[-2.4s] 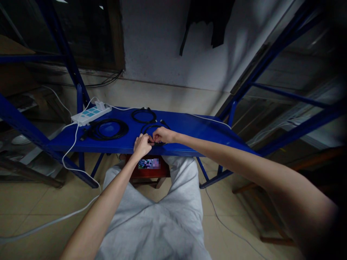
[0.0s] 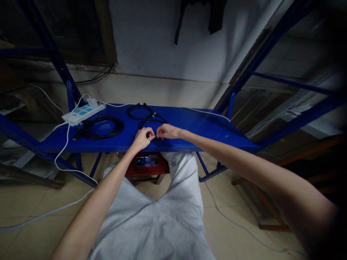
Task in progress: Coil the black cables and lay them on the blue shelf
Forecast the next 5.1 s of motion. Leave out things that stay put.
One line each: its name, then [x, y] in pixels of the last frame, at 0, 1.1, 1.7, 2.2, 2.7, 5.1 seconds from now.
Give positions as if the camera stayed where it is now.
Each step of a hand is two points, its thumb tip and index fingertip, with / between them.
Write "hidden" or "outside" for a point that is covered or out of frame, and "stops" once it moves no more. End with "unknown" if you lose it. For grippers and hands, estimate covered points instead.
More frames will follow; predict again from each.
right hand: [160, 137]/[158, 138] [159, 137]/[161, 136] [160, 134]/[160, 132] [160, 134]/[160, 132] [162, 131]/[159, 132] [153, 134]/[157, 137]

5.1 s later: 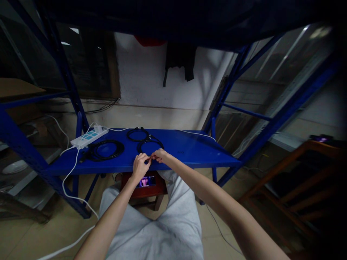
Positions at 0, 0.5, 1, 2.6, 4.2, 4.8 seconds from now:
left hand: [151, 159]/[152, 161] [151, 157]/[153, 151] [151, 157]/[152, 153] [150, 157]/[153, 152] [154, 155]/[154, 156] [154, 155]/[155, 156]
right hand: [150, 153]/[153, 156] [152, 157]/[155, 158] [156, 158]/[156, 156] unknown

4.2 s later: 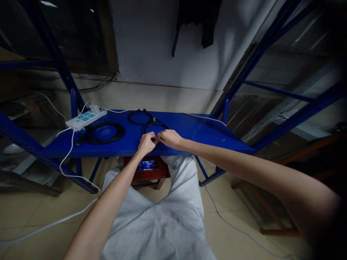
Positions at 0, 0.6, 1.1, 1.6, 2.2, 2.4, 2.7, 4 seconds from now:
right hand: [160, 139]/[160, 140] [158, 136]/[160, 141] [153, 140]/[159, 141] [154, 142]/[159, 142] [157, 142]/[159, 141] [158, 143]/[159, 141] [158, 142]/[159, 141] [158, 139]/[160, 141]

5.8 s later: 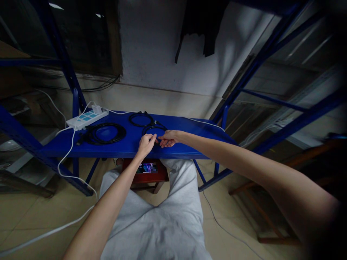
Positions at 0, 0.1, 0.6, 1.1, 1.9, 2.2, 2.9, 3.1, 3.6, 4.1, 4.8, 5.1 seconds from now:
left hand: [156, 134]/[158, 143] [156, 135]/[158, 143] [156, 136]/[156, 144] [156, 136]/[155, 143] [152, 135]/[154, 135] [151, 135]/[154, 134] [151, 135]/[154, 135] [151, 136]/[154, 134] [151, 136]/[154, 134] [150, 140]/[155, 137] [151, 143]/[157, 137] [156, 143]/[158, 140]

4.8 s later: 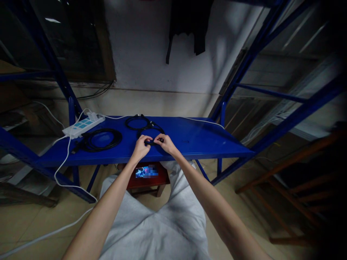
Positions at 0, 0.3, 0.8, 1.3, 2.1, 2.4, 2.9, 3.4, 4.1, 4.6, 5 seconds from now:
coiled black cable: [151, 135] [151, 135] [150, 135] [151, 136] [142, 138] [107, 129] [101, 137] stops
left hand: [147, 146]/[153, 140] [152, 145]/[154, 142] [151, 144]/[153, 143] [152, 145]/[151, 143] [142, 151]/[137, 150] [109, 140]/[103, 145] [108, 142]/[104, 144] [137, 130]/[138, 124] [142, 132]/[142, 125] [142, 132]/[142, 125] [140, 135]/[146, 129]
right hand: [153, 141]/[154, 142] [154, 140]/[154, 141] [154, 140]/[155, 141] [169, 132]/[168, 133] [170, 132]/[170, 131] [168, 134]/[167, 131] [160, 137]/[156, 130] [157, 136]/[155, 130] [155, 135]/[153, 127] [155, 136]/[152, 128] [158, 136]/[156, 127]

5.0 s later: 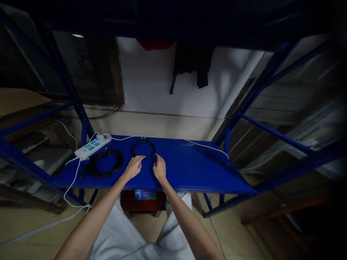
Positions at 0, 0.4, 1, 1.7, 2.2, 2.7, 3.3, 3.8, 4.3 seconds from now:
small coiled black cable: [143, 149] [145, 154] [148, 157] [147, 159] [146, 160] [151, 155] [153, 156] stops
thin black twist tie: [184, 170] [184, 170] [184, 170] [184, 170] [186, 173] [184, 171] [180, 169] [165, 166] [162, 166]
left hand: [140, 163]/[147, 157] [141, 168]/[151, 166] [147, 171]/[144, 169] [147, 175]/[144, 173] [146, 175]/[146, 173] [155, 169]/[154, 168] stops
right hand: [157, 164]/[156, 154] [159, 167]/[156, 155] [153, 169]/[149, 168] [169, 166]/[165, 162] [186, 173]/[186, 170] unknown

